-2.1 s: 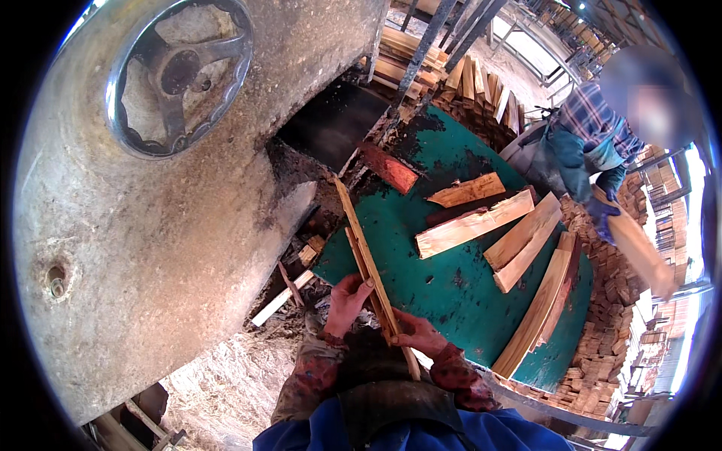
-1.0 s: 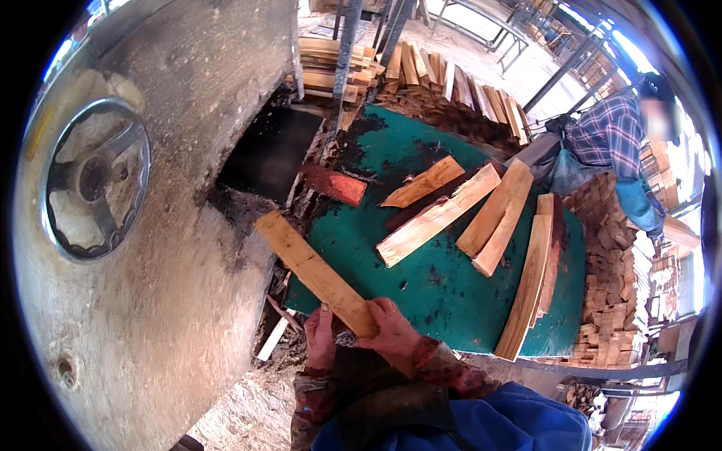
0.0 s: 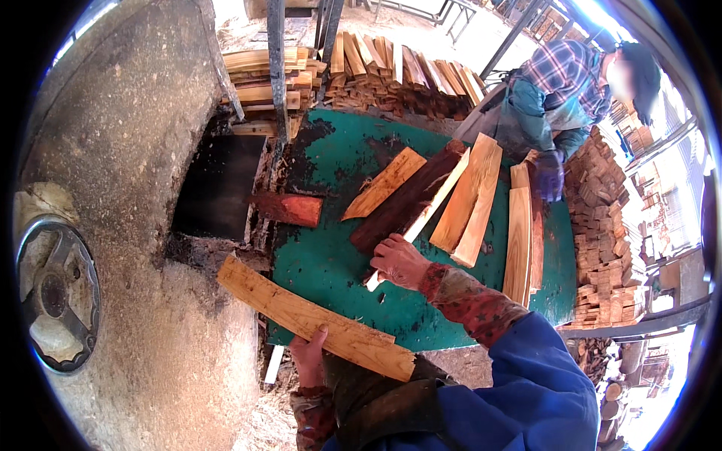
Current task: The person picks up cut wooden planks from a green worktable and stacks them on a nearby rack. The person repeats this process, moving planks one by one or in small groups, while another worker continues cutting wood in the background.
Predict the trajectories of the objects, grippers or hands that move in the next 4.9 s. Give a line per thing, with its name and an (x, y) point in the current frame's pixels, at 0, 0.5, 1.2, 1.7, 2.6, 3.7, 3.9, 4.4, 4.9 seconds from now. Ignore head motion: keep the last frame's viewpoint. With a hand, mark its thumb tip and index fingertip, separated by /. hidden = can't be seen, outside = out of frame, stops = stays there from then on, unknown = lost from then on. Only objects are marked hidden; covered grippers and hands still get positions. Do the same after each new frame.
long orange-brown plank: (310, 322) (316, 326) (301, 319) (304, 324) (296, 328) stops
pale rough-edged plank: (426, 214) (339, 268) (310, 299) (313, 303) (320, 304) (324, 306) (325, 305) (321, 304) (318, 305)
short reddish bark offcut: (287, 209) (287, 209) (291, 207) (305, 277) (326, 330) stops
long smooth light plank: (463, 194) (463, 194) (463, 194) (463, 194) (463, 194) (450, 224) (450, 225) (308, 187) (308, 187)
right hand: (379, 279)/(381, 270) (246, 313)/(252, 293) (270, 234)/(271, 213) (309, 287)/(303, 259) (400, 229)/(386, 211) (458, 211)/(456, 220) (454, 214)/(449, 221) (401, 206)/(407, 184) (394, 209)/(379, 180)

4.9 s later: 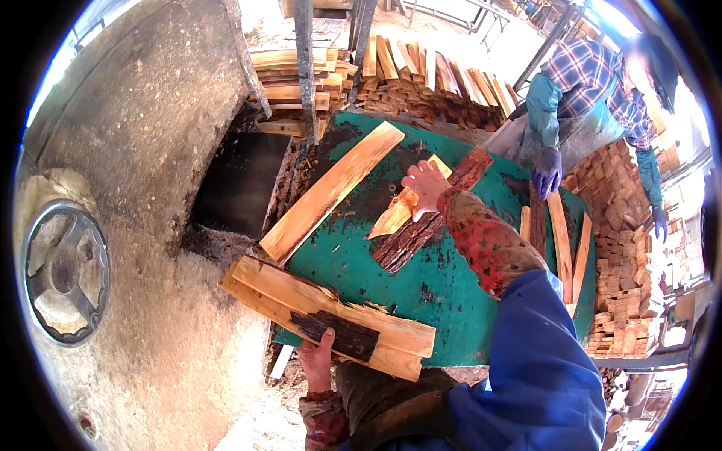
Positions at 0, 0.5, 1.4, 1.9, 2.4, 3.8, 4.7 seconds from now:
long orange-brown plank: (307, 329) (310, 329) (311, 323) (313, 322) (310, 321) (323, 341) (336, 347)
short pointed orange plank: (408, 198) (429, 203) (392, 247) (307, 292) (333, 310) (345, 347) (343, 345)
long dark bark slab: (429, 214) (432, 216) (412, 252) (318, 295) (335, 309) (372, 326) (376, 328)
left hand: (332, 330)/(321, 322) (330, 329)/(322, 321) (334, 328)/(327, 319) (324, 328)/(328, 322) (321, 328)/(331, 324) (337, 338)/(333, 331) (336, 342)/(328, 333)
right hand: (418, 219)/(406, 187) (425, 210)/(415, 199) (409, 264)/(411, 235) (315, 310)/(314, 272) (357, 342)/(357, 308) (363, 356)/(377, 316) (459, 338)/(467, 322)

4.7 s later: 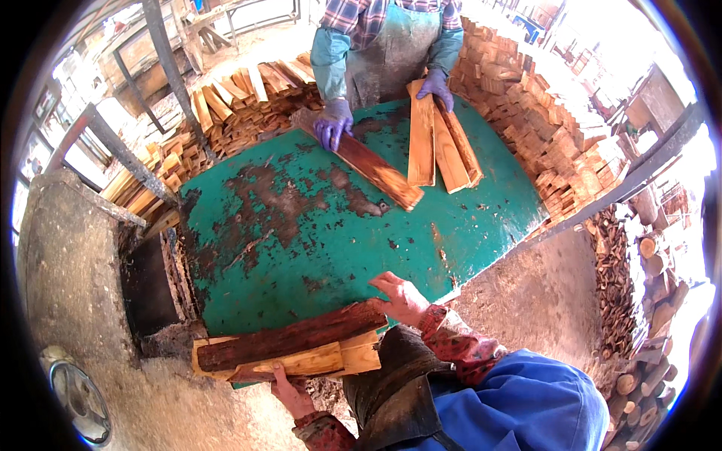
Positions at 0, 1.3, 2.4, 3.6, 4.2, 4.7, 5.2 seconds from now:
long orange-brown plank: (299, 368) (295, 370) (307, 314) (300, 295) hidden hidden hidden
short pointed orange plank: (291, 364) (297, 364) (324, 304) (324, 282) hidden hidden hidden
long dark bark slab: (293, 337) (282, 340) (291, 290) (299, 270) hidden hidden hidden
wide dirt-speckled plank: hidden hidden hidden (277, 334) (277, 334) (283, 323) (260, 313)
left hand: (276, 365)/(276, 361) (282, 362)/(281, 361) (309, 310)/(313, 311) (355, 417)/(363, 416) (359, 399)/(365, 398) (347, 390)/(351, 388) (336, 388)/(338, 386)
right hand: (373, 302)/(372, 283) (358, 323)/(353, 303) (383, 260)/(376, 248) (355, 401)/(348, 395) (295, 346)/(290, 340) (293, 323)/(291, 316) (270, 326)/(269, 320)

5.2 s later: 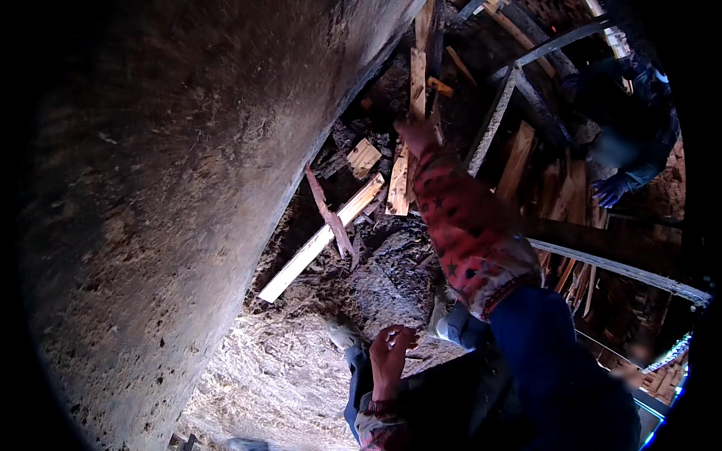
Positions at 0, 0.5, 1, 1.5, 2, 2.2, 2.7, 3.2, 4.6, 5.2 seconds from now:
wide dirt-speckled plank: (417, 107) (397, 175) (389, 178) (383, 201) (340, 222) (346, 218) (383, 246) (411, 251) hidden hidden
long narrow pale plank: (323, 237) (323, 237) (323, 237) (323, 237) (323, 237) (322, 234) (376, 257) (436, 257) hidden hidden
thin reddish bark strip: (331, 216) (331, 216) (331, 216) (331, 216) (331, 216) (322, 202) (351, 227) (348, 272) hidden hidden
left hand: (405, 330)/(406, 328) (404, 323)/(404, 320) (400, 320)/(398, 316) (397, 317)/(395, 315) (374, 320)/(374, 317) (376, 322)/(375, 319) (391, 333)/(387, 324) (362, 369)/(352, 351) unknown
right hand: (395, 134)/(399, 128) (377, 195)/(413, 186) (374, 192)/(399, 184) (370, 222)/(371, 215) (333, 233)/(338, 221) (332, 227)/(335, 219) (371, 265)/(374, 251) (408, 300)/(418, 245) unknown

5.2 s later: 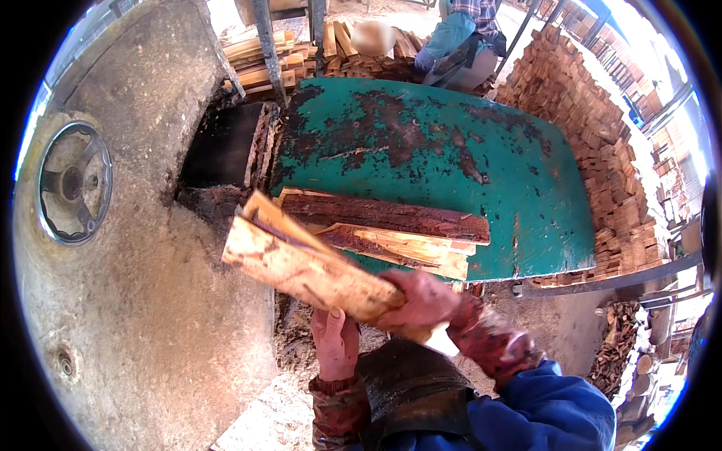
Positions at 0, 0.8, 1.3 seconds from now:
wide dirt-speckled plank: (310, 274) (340, 188) (350, 179)
long narrow pale plank: (338, 265) (347, 205) (348, 200)
left hand: (336, 308)/(334, 287) (364, 289)/(368, 286) (373, 270)/(372, 273)
right hand: (384, 321)/(379, 279) (379, 194)/(378, 175) (385, 195)/(393, 174)

